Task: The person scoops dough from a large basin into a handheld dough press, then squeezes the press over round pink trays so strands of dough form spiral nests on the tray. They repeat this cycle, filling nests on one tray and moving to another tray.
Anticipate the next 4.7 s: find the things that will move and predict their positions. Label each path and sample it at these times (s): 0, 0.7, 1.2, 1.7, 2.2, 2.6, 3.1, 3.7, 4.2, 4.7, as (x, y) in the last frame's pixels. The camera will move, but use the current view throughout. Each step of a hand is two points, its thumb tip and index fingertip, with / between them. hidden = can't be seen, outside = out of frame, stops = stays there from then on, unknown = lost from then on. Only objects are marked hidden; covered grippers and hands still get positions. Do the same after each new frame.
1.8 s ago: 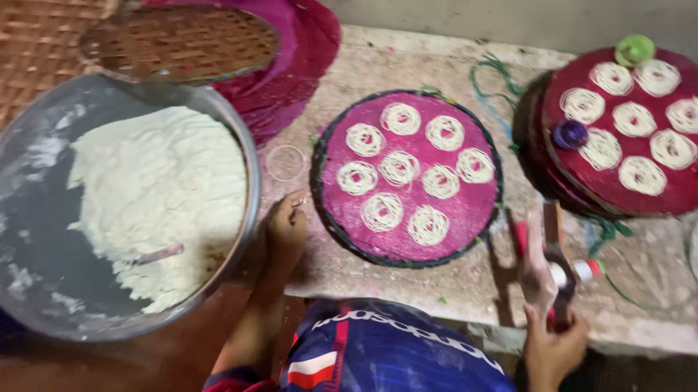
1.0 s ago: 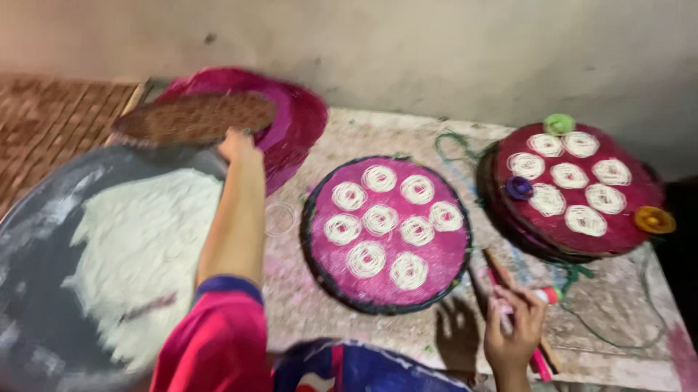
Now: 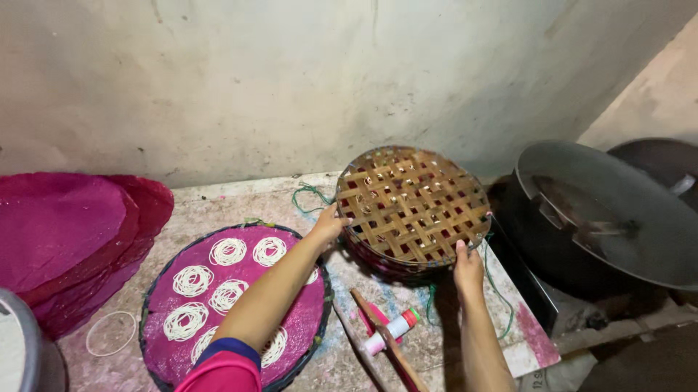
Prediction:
round woven bamboo tray: (412, 205) (413, 226) (413, 226) (413, 226) (413, 226) (413, 226) hidden hidden hidden hidden
pink mat with nine dough nests: (231, 305) (231, 305) (231, 305) (258, 312) (269, 308) (277, 282) (416, 213) (422, 223) stops
stack of steaming trays with green strings: (404, 267) (404, 267) (404, 267) (404, 267) (404, 267) (404, 267) (404, 267) (404, 267) (404, 267) (440, 270)
left hand: (353, 220)/(351, 200) (235, 259)/(228, 241) (175, 345)/(172, 340) (203, 350)/(191, 352) (211, 350)/(200, 354) (203, 303)/(200, 304) (332, 197)/(330, 197) (314, 215)/(302, 208) (304, 226)/(288, 219) (322, 164)/(327, 168)
right hand: (460, 238)/(459, 244) (414, 280)/(414, 282) (332, 260)/(332, 248) (328, 244)/(333, 237) (330, 242)/(336, 235) (340, 223)/(346, 222) (473, 173)/(477, 173) (507, 245)/(507, 240) (498, 319)/(500, 321) (539, 195)/(530, 187)

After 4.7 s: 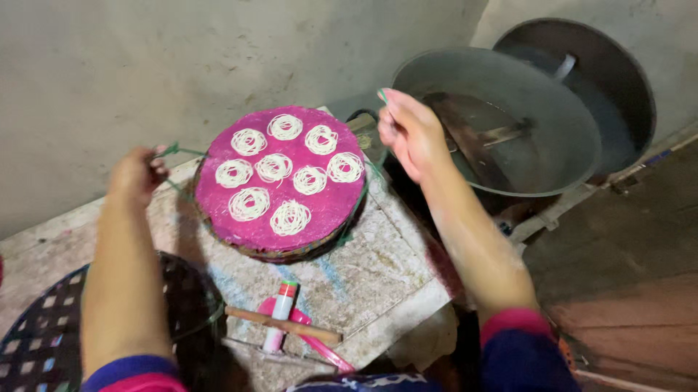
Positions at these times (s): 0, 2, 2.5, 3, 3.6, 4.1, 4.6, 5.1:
pink mat with nine dough nests: (281, 177) hidden (511, 97) (506, 107) (506, 107) (506, 107) (506, 107) hidden
stack of steaming trays with green strings: (281, 248) hidden (494, 170) (448, 187) (448, 187) (448, 187) (448, 187) hidden
large metal lid: (589, 82) (589, 82) (589, 82) (589, 82) (589, 82) (531, 108) (542, 63) (478, 115)

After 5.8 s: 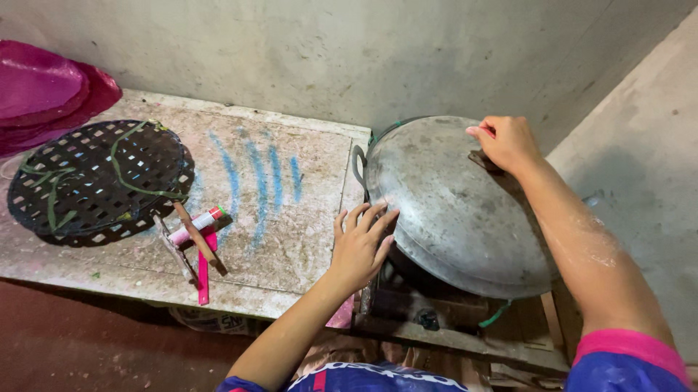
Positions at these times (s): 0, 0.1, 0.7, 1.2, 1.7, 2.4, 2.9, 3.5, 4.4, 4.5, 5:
wooden dough press: (191, 233) (191, 233) (191, 233) (191, 233) (198, 235) (255, 214) (276, 217) (220, 205) (106, 194) (77, 189) (70, 194)
large metal lid: (464, 205) (460, 205) (457, 190) (457, 190) hidden hidden hidden hidden hidden hidden hidden
round pink mat: (35, 82) (35, 82) (35, 82) (35, 82) (35, 82) (35, 82) (35, 82) (92, 122) (72, 166) stops
left hand: (391, 241)/(395, 212) (390, 239)/(394, 210) (304, 306)/(294, 298) (129, 339)/(132, 334) outside (28, 188)/(24, 175) (45, 112)/(46, 105) (87, 139)/(97, 126) outside/(51, 131) outside/(23, 125) outside
right hand: (469, 130)/(482, 133) (469, 129)/(482, 131) (444, 225)/(455, 226) (279, 280)/(275, 288) (200, 272)/(217, 227) (231, 214)/(249, 178) (268, 191)/(304, 177) (182, 248)/(220, 220) (107, 202)/(112, 230) (99, 198)/(104, 234) (74, 192)/(101, 223)

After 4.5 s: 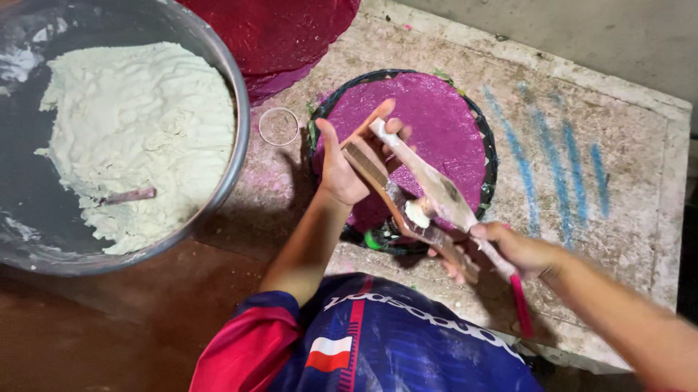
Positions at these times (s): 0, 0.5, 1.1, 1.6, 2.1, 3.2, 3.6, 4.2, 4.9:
wooden dough press: (425, 196) (385, 183) (400, 171) (398, 153) (379, 163) (369, 106) (374, 106) (379, 97) (369, 84)
left hand: (317, 121)/(386, 104) (287, 124)/(317, 138) (300, 111)/(329, 126) (347, 149)/(374, 175) (286, 107)/(328, 105) (276, 65)/(311, 73) (329, 108)/(351, 120) (303, 41)/(318, 58) (303, 29)/(310, 49)
right hand: (472, 224)/(443, 250) (423, 200)/(427, 229) (433, 188)/(446, 217) (431, 177)/(433, 194) (423, 168)/(416, 203) (404, 123)/(416, 138) (407, 122)/(410, 133) (417, 107)/(425, 139) (398, 90)/(409, 109)

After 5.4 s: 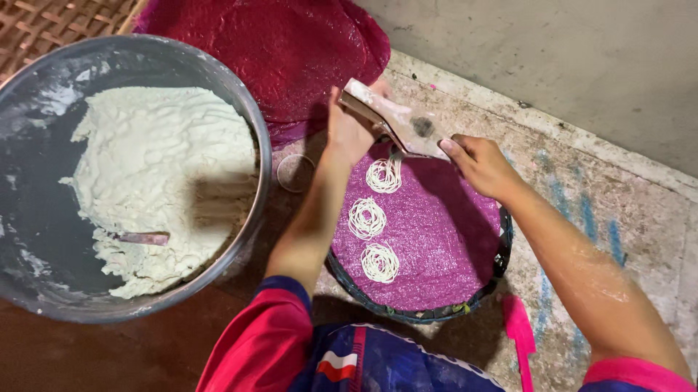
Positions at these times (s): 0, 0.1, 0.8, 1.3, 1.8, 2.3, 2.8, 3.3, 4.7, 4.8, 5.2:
wooden dough press: (410, 127) (413, 125) (476, 141) (579, 259) (437, 217) outside (88, 243) outside outside outside outside
small dough knife: (143, 237) (143, 237) (143, 237) (143, 237) (143, 237) (143, 237) (143, 237) (143, 237) (110, 220) (139, 226) (140, 240)
left hand: (344, 92)/(368, 103) (360, 107)/(388, 127) (364, 176)/(374, 144) (133, 253)/(54, 249) (151, 302)/(134, 257) (166, 370)/(190, 339) (75, 275)/(103, 253) (31, 239)/(4, 215) (16, 206)/outside (12, 208)/outside (1, 198)/outside
right hand: (443, 143)/(453, 160) (446, 143)/(456, 158) (502, 178)/(483, 194) (591, 314)/(540, 294) (458, 269)/(440, 262) (170, 387)/(187, 334) (134, 173)/(90, 173) (3, 241)/outside (169, 220)/(172, 214) (191, 228)/(186, 221) (198, 232)/(188, 221)

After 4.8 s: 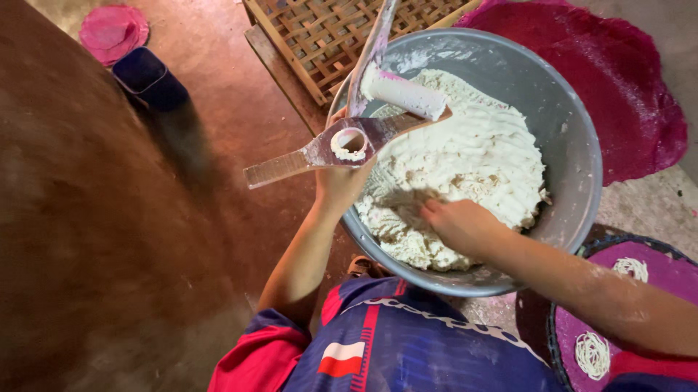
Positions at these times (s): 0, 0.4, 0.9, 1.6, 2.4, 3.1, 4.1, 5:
wooden dough press: (353, 136) (361, 129) (412, 165) (394, 120) (366, 114) (427, 177) (414, 170) (404, 123)
small dough knife: (414, 203) (461, 230) (432, 179) (454, 158) (410, 200) (485, 182) (474, 179) (466, 164)
left hand: (376, 147)/(358, 116) (382, 138)/(366, 104) (428, 188)/(421, 143) (403, 130)/(399, 104) (377, 123)/(347, 74) (445, 198)/(441, 141) (425, 188)/(435, 135) (406, 138)/(407, 105)
right hand: (442, 225)/(433, 215) (506, 251)/(486, 231) (477, 200)/(460, 183) (476, 199)/(471, 172) (445, 225)/(431, 218) (535, 205)/(525, 190) (583, 226)/(547, 195) (476, 196)/(472, 163)

